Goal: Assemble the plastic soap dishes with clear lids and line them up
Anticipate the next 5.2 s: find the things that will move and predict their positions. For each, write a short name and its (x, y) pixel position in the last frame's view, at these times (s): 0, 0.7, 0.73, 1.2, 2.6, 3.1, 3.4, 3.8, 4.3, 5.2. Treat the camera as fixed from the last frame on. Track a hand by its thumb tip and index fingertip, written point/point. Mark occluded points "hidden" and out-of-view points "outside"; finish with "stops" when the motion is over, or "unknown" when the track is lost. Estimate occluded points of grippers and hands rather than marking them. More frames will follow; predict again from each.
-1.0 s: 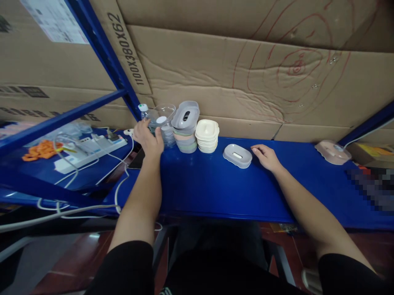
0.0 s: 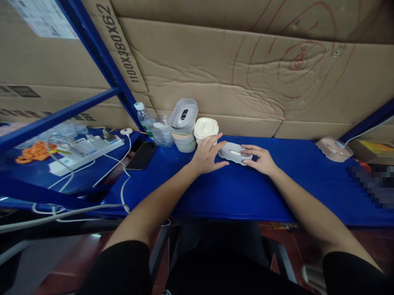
grey slotted soap dish: (236, 152) (243, 149) (245, 150) (235, 134) (183, 112) stops
cream soap dish base: hidden (233, 166) (233, 166) (233, 166) (233, 166) (233, 166) (235, 166) (230, 173) (228, 164) (209, 127)
clear lid with white sticker: (336, 147) (336, 147) (336, 147) (336, 147) (336, 147) (321, 144) (294, 142) (287, 143) stops
pink slotted soap dish: (334, 150) (334, 150) (334, 150) (334, 150) (334, 150) (319, 147) (293, 145) (285, 146) stops
left hand: (228, 164)/(225, 142) (225, 161)/(230, 148) (225, 160)/(232, 150) (218, 152)/(214, 145) (188, 130)/(170, 116) (208, 146)/(208, 141) (232, 180)/(232, 169) (232, 194)/(224, 178) (228, 178)/(231, 176) (206, 140)/(210, 138)
right hand: (242, 162)/(241, 154) (258, 149)/(249, 151) (262, 147)/(250, 150) (260, 140)/(250, 144) (311, 148)/(334, 146) (303, 147)/(322, 144) (286, 143)/(297, 141) (279, 143)/(288, 141) stops

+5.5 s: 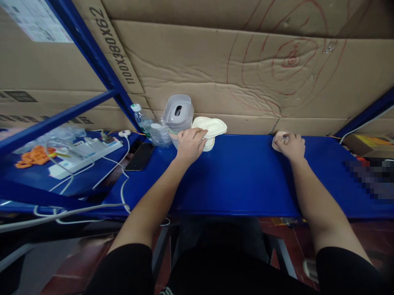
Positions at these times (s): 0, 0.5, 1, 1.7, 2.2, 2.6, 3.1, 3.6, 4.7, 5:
cream soap dish base: (211, 128) (205, 126) stops
clear lid with white sticker: (283, 139) (282, 139) (283, 140) (262, 133) (243, 157) (243, 157) (234, 150) (147, 98) (159, 123) (159, 123)
pink slotted soap dish: (281, 142) (281, 141) (281, 144) (256, 148) (256, 148) (256, 148) (256, 148) (256, 148) (255, 152) (242, 156)
cream soap dish base: hidden hidden hidden (257, 151) hidden hidden hidden hidden hidden (243, 159)
left hand: (205, 139)/(207, 133) (208, 136)/(204, 134) (211, 138)/(206, 133) (217, 148)/(216, 139) (234, 174)/(234, 164) (232, 169)/(227, 165) (226, 167)/(218, 154) (161, 123)/(154, 117) (190, 139)/(186, 133) (231, 167)/(231, 152)
right hand: (276, 141)/(285, 137) (275, 141)/(285, 137) (275, 145)/(283, 139) (264, 140)/(262, 134) (252, 143)/(247, 148) (250, 143)/(247, 149) (255, 143)/(250, 140) (255, 142)/(253, 141) (249, 157)/(249, 144) (241, 165)/(237, 146)

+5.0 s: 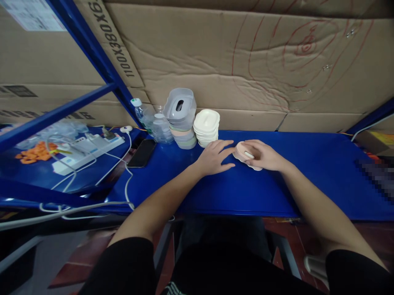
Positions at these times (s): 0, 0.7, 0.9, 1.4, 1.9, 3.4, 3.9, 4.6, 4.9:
pink slotted soap dish: (247, 155) (250, 147) (253, 156) (255, 166) (164, 92) (176, 101) stops
cream soap dish base: (248, 157) (237, 164) (236, 164) (236, 164) (236, 164) (225, 110) (208, 117) stops
left hand: (235, 165)/(235, 150) (233, 169)/(231, 140) (232, 162)/(238, 146) (237, 175)/(234, 165) (175, 116)/(157, 110) (182, 124)/(163, 113) (184, 124)/(166, 113) (201, 140)/(193, 126) (234, 169)/(235, 162)
right hand: (246, 163)/(241, 143) (251, 154)/(248, 136) (260, 150)/(245, 143) (262, 142)/(239, 154) (245, 151)/(245, 143) (220, 123)/(227, 123) (196, 127)/(206, 115) (226, 127)/(232, 120) (244, 137)/(245, 137)

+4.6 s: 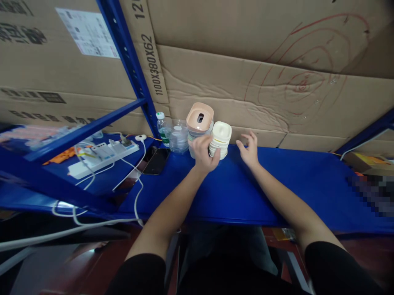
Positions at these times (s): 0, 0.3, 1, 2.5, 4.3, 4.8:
pink slotted soap dish: (200, 118) (200, 118) (200, 118) (200, 118) (196, 111) (239, 141)
cream soap dish base: (222, 132) (222, 132) (222, 132) (243, 143) (237, 172) (240, 173)
left hand: (220, 151)/(214, 139) (245, 179)/(244, 173) (237, 173)/(237, 166) (232, 160)/(227, 156) (197, 131)/(190, 127) (221, 148)/(220, 151)
right hand: (237, 142)/(241, 136) (251, 150)/(251, 151) (238, 166)/(236, 163) (263, 145)/(251, 148) (241, 172)/(251, 177) (256, 150)/(256, 142)

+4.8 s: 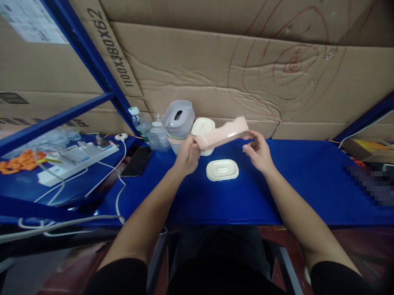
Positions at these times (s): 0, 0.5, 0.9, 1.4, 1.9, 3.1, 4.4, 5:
clear lid with white sticker: (158, 125) (158, 125) (158, 125) (158, 125) (158, 125) (119, 98) (222, 165) (222, 165)
pink slotted soap dish: (222, 134) (226, 155) (224, 163) (223, 168) stops
left hand: (196, 145)/(200, 147) (214, 150)/(211, 159) (212, 155)/(206, 163) (213, 162)/(205, 168) (192, 137)/(188, 142) (134, 122)/(136, 124) (210, 161)/(205, 171) (211, 160)/(205, 169)
right hand: (242, 144)/(244, 134) (236, 151)/(243, 162) (234, 156)/(242, 170) (233, 162)/(239, 171) (231, 163)/(238, 171) (228, 163)/(238, 171) (232, 161)/(240, 172) (230, 159)/(240, 169)

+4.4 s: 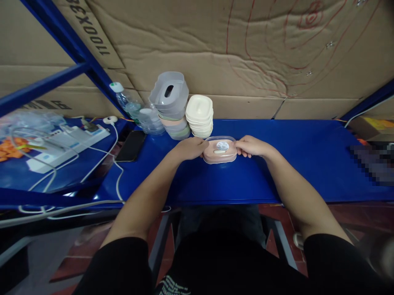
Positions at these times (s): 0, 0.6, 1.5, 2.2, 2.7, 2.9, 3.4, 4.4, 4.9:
grey slotted soap dish: (169, 91) (169, 91) (169, 91) (169, 91) (169, 91) (169, 91) (169, 91) (169, 92) (156, 74)
cream soap dish base: (199, 107) (199, 107) (199, 107) (199, 109) (200, 106) (201, 103) (232, 143) (222, 156) (222, 156)
clear lid with white sticker: (220, 148) (220, 147) (292, 124) (316, 126) stops
pink slotted soap dish: (220, 152) (220, 151) (291, 127) (314, 129) stops
left hand: (207, 145)/(203, 155) (208, 143)/(202, 153) (213, 147)/(206, 143) (208, 133)/(206, 121) (199, 126)/(198, 120) (200, 126)/(200, 121) (220, 158)/(221, 153) (169, 108)/(160, 104) (166, 104)/(162, 100)
right hand: (230, 144)/(239, 154) (228, 141)/(239, 152) (290, 130)/(297, 122) (266, 118)/(279, 107) (240, 136)/(241, 124) (239, 135)/(242, 123) (241, 132)/(241, 134) (232, 155)/(245, 154) (232, 152)/(243, 152)

